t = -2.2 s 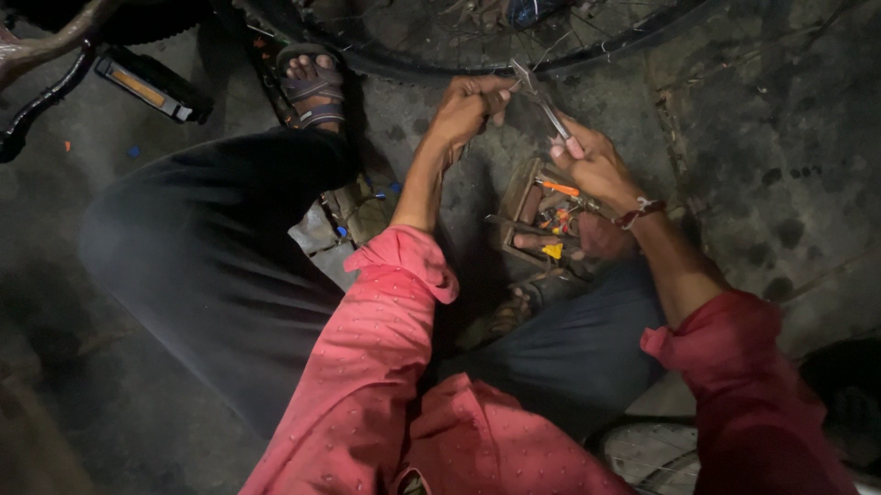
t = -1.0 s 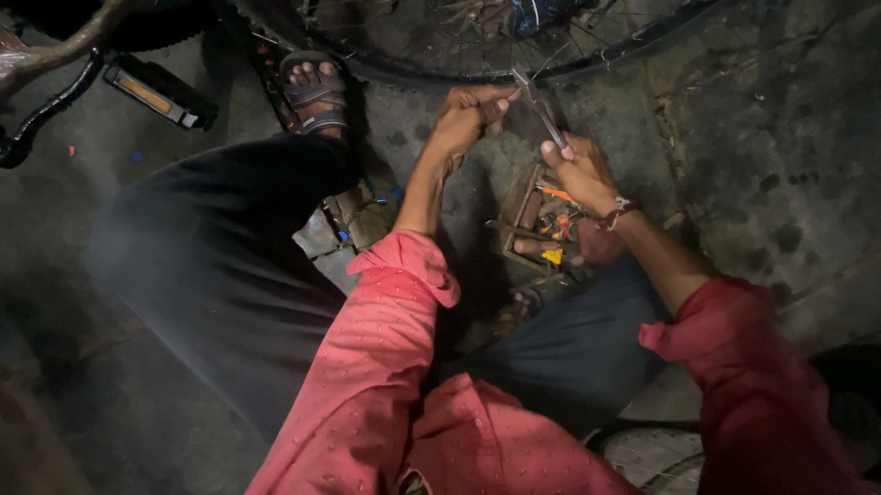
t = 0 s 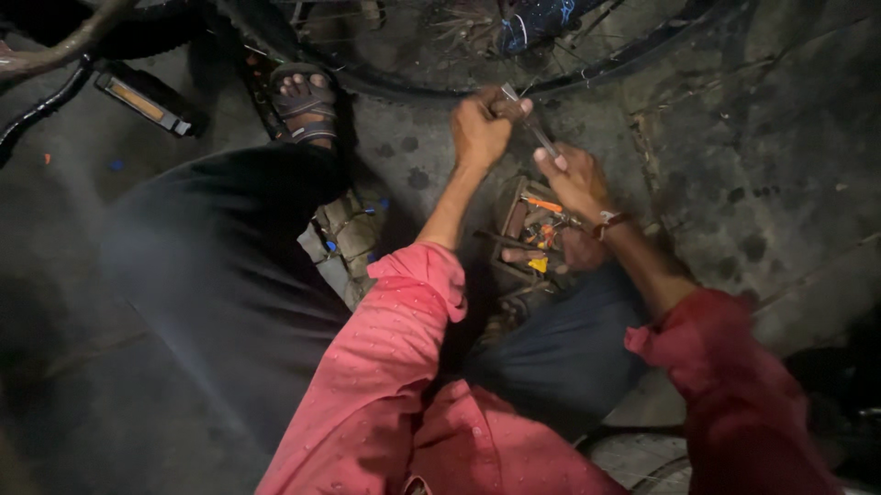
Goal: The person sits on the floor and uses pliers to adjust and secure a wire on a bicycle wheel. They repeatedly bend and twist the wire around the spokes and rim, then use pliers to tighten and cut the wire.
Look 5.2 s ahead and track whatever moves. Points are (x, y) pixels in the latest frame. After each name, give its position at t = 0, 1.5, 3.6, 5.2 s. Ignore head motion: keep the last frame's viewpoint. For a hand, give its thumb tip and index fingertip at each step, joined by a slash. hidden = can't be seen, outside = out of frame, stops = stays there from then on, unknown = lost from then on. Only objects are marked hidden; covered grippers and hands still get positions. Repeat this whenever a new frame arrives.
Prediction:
metal pliers with pink grips: (534, 127) (531, 111) (521, 144) (572, 138)
thin coiled metal wire: (518, 96) (485, 133) (472, 154) hidden
left hand: (526, 104)/(510, 106) (559, 149)/(571, 135) (552, 140)/(555, 131) unknown
right hand: (538, 151)/(550, 164) (527, 131)/(560, 143) (544, 152)/(555, 139) (565, 159)/(560, 160)

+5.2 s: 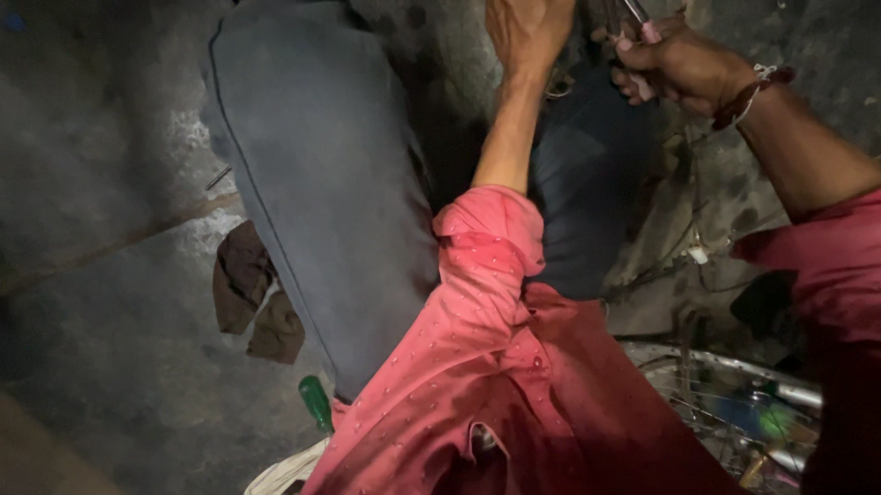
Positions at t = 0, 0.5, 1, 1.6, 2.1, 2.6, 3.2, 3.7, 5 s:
metal pliers with pink grips: (630, 16) (629, 15) (626, 13) (599, 6) outside outside outside (579, 32) (627, 25)
thin coiled metal wire: hidden hidden (557, 83) (554, 86) outside (524, 1) (519, 5) hidden (555, 14)
right hand: (617, 46)/(606, 47) (615, 40)/(615, 50) (614, 38)/(610, 46) (593, 28)/(595, 65) outside/(626, 13) (617, 32)/(625, 47) (607, 32)/(623, 50) (581, 41)/(597, 54) (633, 69)/(622, 32)

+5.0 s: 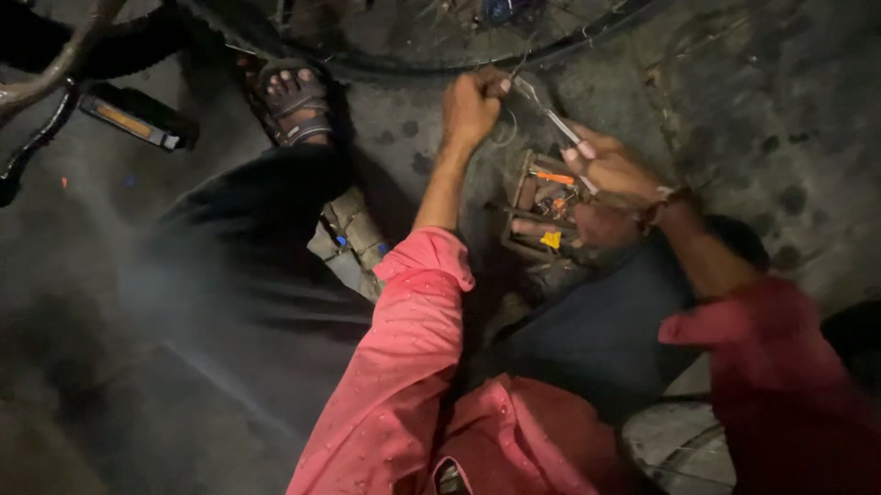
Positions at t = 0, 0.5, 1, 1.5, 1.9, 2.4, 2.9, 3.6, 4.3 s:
thin coiled metal wire: (505, 121) (501, 120) (496, 125) (496, 124) (496, 123) (505, 112) (493, 132) (500, 99) (510, 79)
left hand: (502, 82)/(503, 74) (501, 80)/(502, 72) (500, 80)/(501, 73) (501, 80)/(502, 73) (500, 80)/(503, 72) (505, 78)/(505, 69) (500, 89)/(502, 88) (502, 91)/(503, 87) (479, 108)/(490, 79)
right hand: (566, 151)/(557, 124) (574, 146)/(569, 107) (563, 145)/(557, 105) (561, 146)/(559, 106) (558, 146)/(554, 107) (559, 154)/(550, 120) (552, 164)/(563, 141) (550, 169)/(542, 146) (565, 168)/(558, 141)

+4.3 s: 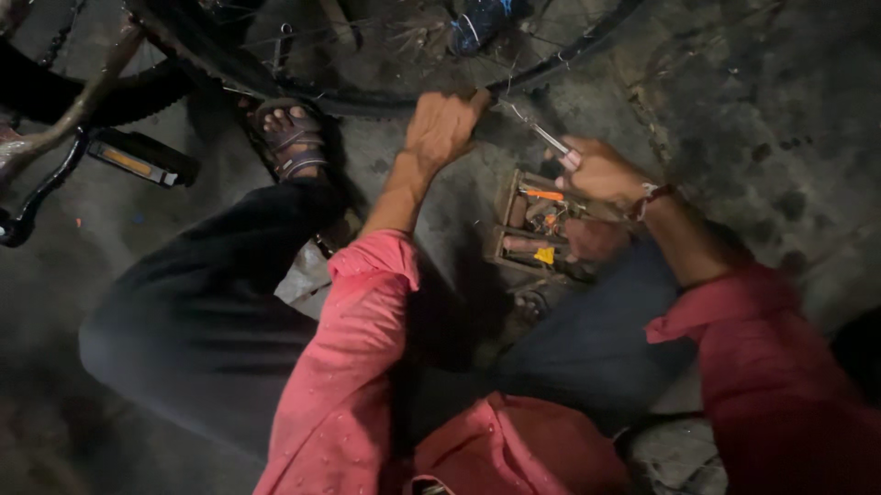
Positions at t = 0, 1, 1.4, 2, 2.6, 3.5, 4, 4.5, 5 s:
thin coiled metal wire: (498, 99) (490, 115) (485, 104) (439, 101) (467, 97) (472, 94) (462, 73) (487, 110) (476, 99)
left hand: (470, 128)/(479, 100) (490, 114)/(493, 113) (493, 117)/(503, 117) (470, 121)/(472, 89) (481, 104)/(478, 106) (469, 108)/(472, 100) (461, 96)/(464, 108) (487, 130)/(469, 124) (474, 130)/(472, 103)
right hand: (558, 179)/(550, 154) (553, 187)/(546, 159) (564, 175)/(557, 143) (561, 190)/(548, 159) (564, 189)/(549, 160) (565, 175)/(555, 151) (555, 189)/(542, 162) (556, 187)/(541, 162) (546, 194)/(536, 168)

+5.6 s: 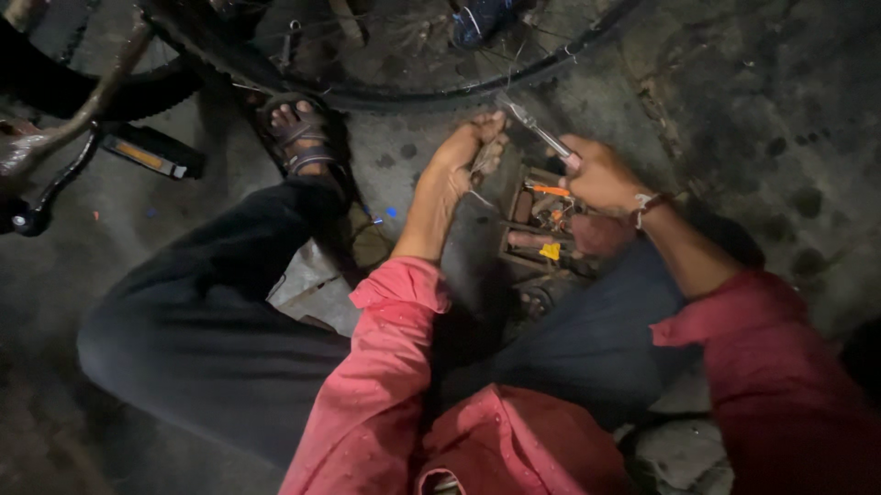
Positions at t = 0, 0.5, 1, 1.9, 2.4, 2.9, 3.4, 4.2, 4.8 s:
thin coiled metal wire: (485, 162) (512, 56) (501, 130) (480, 85) (483, 122) (482, 95) (489, 113) (505, 129) (503, 138)
left hand: (498, 112)/(502, 118) (495, 113)/(501, 87) (493, 114)/(496, 112) (479, 120)/(485, 93) (475, 102)/(476, 107) (475, 93)/(471, 91) (490, 100)/(488, 106) (501, 113)/(497, 118) (487, 106)/(489, 117)

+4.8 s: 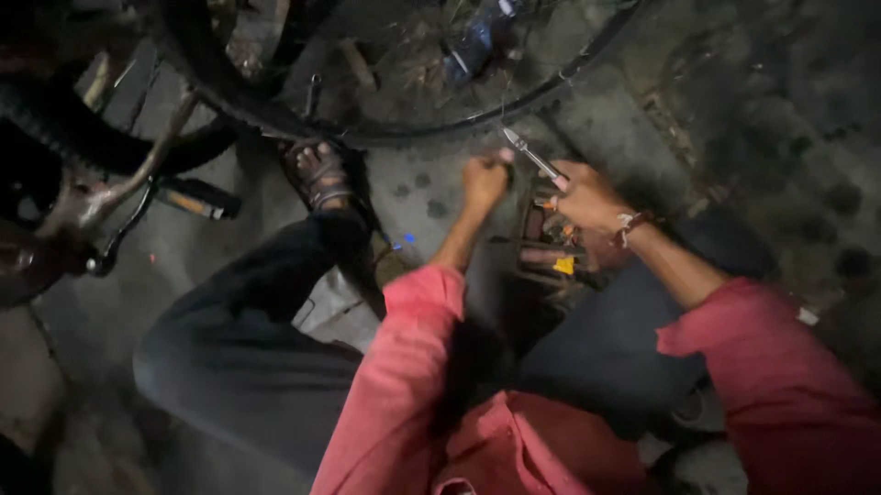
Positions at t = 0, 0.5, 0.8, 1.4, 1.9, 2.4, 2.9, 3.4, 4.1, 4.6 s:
thin coiled metal wire: (507, 159) (482, 115) (483, 107) (487, 115) (491, 122) (479, 114) (480, 136) hidden hidden (477, 119)
left hand: (488, 131)/(491, 141) (479, 121)/(484, 136) (487, 131)/(484, 145) (469, 118)/(465, 126) (489, 141)/(488, 132) (475, 136)/(484, 133) (477, 127)/(481, 131) (494, 148)/(501, 147) (479, 147)/(483, 146) (467, 123)/(470, 138)
right hand: (557, 193)/(547, 165) (557, 196)/(548, 168) (557, 191)/(545, 164) (555, 201)/(547, 176) (552, 195)/(542, 171) (560, 196)/(545, 171) (559, 194)/(547, 170) (559, 197)/(547, 171) (549, 194)/(545, 180) (549, 208)/(532, 177)

